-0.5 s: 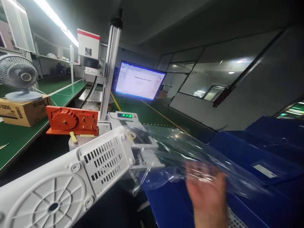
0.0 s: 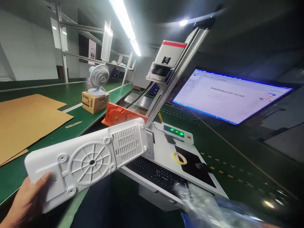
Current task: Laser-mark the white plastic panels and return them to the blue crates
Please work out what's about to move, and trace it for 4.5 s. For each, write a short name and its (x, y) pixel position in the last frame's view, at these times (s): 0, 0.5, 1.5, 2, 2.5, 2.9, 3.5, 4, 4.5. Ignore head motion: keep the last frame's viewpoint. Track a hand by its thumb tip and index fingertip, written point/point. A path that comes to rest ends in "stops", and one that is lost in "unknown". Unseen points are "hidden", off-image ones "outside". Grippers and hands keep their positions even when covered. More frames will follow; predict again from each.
white vented plastic panel: (90, 161) (94, 166) (134, 124) (132, 123) (130, 122) (130, 121) stops
clear plastic bag: outside (150, 198) (145, 153) (144, 150) (144, 150) (148, 150) (150, 148) (149, 148) (151, 151)
left hand: (51, 169)/(49, 155) (51, 169)/(49, 152) (108, 110)/(105, 107) (107, 111)/(105, 107) (108, 111)/(105, 107) (107, 111)/(105, 107) (117, 106)/(116, 102) (120, 106)/(119, 106) (120, 109)/(120, 105)

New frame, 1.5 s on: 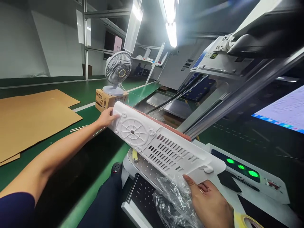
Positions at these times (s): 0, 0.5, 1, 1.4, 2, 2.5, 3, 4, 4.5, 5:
white vented plastic panel: (159, 144) (155, 139) (152, 137) (152, 135) (153, 136) (151, 135) (150, 134) stops
clear plastic bag: (175, 204) (173, 196) (173, 193) (180, 195) (187, 196) (183, 193) (189, 203) outside outside outside
left hand: (120, 116)/(118, 110) (120, 115)/(118, 111) (121, 116)/(119, 110) (120, 116)/(118, 110) (134, 112)/(134, 105) (140, 112)/(138, 112) (138, 116)/(139, 110) (111, 194)/(109, 192) (113, 197)/(111, 192) (113, 199)/(113, 188)
right hand: (187, 173)/(189, 180) (182, 163)/(185, 169) (182, 159)/(183, 164) (184, 156)/(188, 159) (188, 153)/(195, 152) (187, 154)/(191, 155) (188, 159)/(193, 158) outside outside outside

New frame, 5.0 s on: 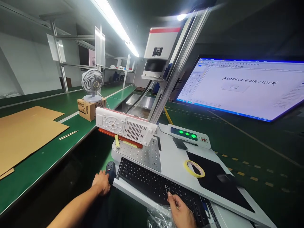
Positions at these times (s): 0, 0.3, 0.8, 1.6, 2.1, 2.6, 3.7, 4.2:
clear plastic bag: (160, 217) (160, 215) (159, 215) (159, 213) (159, 213) (159, 212) hidden (150, 159)
left hand: (108, 185)/(107, 178) (108, 184)/(107, 179) (108, 183)/(106, 179) (108, 183)/(107, 179) (108, 183)/(107, 180) (108, 183)/(107, 180) (100, 153)/(100, 152) (104, 120)/(101, 119)

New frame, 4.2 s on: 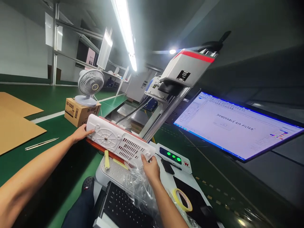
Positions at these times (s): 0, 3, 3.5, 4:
white vented plastic panel: (120, 141) outside outside outside
right hand: (142, 154)/(146, 157) outside unknown

